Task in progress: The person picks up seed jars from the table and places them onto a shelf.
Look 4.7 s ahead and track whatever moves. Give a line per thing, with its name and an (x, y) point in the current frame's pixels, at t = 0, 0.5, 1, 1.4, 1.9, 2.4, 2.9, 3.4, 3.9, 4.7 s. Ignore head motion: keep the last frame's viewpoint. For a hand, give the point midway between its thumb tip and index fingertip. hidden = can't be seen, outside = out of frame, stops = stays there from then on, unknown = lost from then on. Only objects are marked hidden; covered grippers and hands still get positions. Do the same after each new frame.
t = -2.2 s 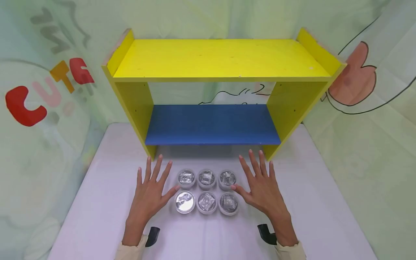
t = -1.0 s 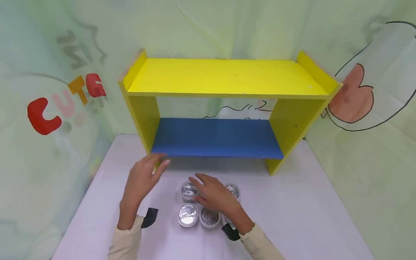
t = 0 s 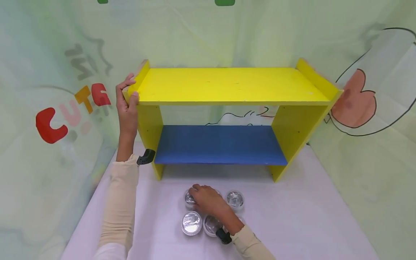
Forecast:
clear seed jar with purple label: (191, 199) (188, 197) (186, 189) (185, 181) (187, 170) (175, 125) (178, 88) (173, 84) (172, 84) (170, 82)
right hand: (201, 199) (197, 196) (192, 187) (192, 179) (193, 168) (186, 124) (190, 87) (186, 84) (189, 90) (187, 90)

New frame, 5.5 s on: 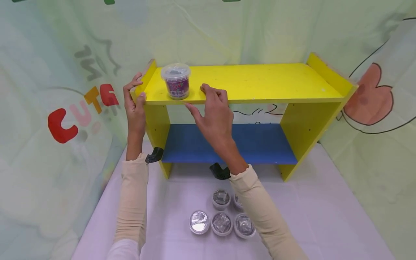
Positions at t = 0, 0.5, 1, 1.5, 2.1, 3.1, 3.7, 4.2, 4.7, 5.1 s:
clear seed jar with purple label: (221, 199) (221, 199) (221, 199) (221, 199) (221, 199) (221, 199) (221, 199) (220, 198) (221, 193) (222, 184)
right hand: (204, 97) (220, 106) (225, 110) (229, 112) (227, 137) (231, 198) (230, 195) (228, 197) (228, 190) (228, 181)

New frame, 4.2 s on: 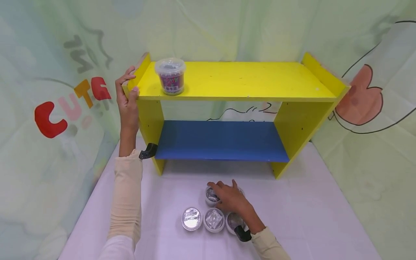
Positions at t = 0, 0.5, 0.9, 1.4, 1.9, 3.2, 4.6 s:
clear seed jar with purple label: (213, 196) (215, 191) (215, 181) (217, 178) (217, 179) (217, 155) (237, 86)
right hand: (221, 194) (221, 187) (222, 178) (222, 176) (221, 176) (226, 153) (250, 85)

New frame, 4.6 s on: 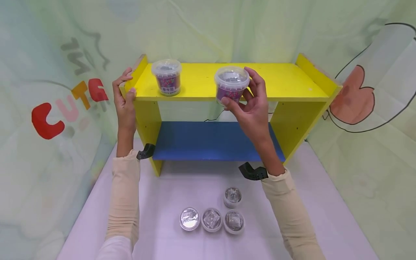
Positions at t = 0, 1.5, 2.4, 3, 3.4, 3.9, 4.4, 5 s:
clear seed jar with purple label: (231, 86) (226, 78) stops
right hand: (244, 85) (239, 85) (238, 86) (239, 90) (244, 94) (251, 105) (246, 144) (243, 184)

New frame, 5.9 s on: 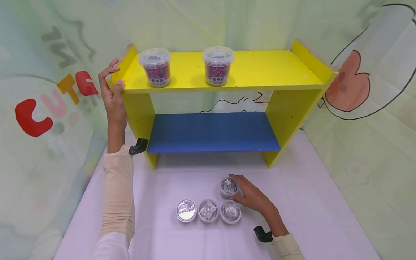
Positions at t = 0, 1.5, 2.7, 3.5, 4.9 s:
clear seed jar with purple label: (229, 188) (230, 187) (239, 171) (249, 159) (287, 102)
right hand: (240, 186) (238, 185) (247, 168) (257, 154) (298, 99)

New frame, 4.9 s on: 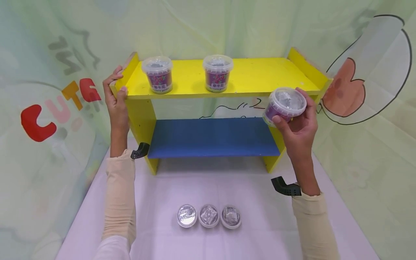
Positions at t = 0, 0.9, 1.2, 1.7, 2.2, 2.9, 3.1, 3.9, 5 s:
clear seed jar with purple label: (284, 107) (286, 78) (285, 75) (284, 74) (281, 73) stops
right hand: (294, 104) (297, 74) (296, 72) (297, 82) (291, 81) (291, 81) (291, 81) (289, 94) (242, 156)

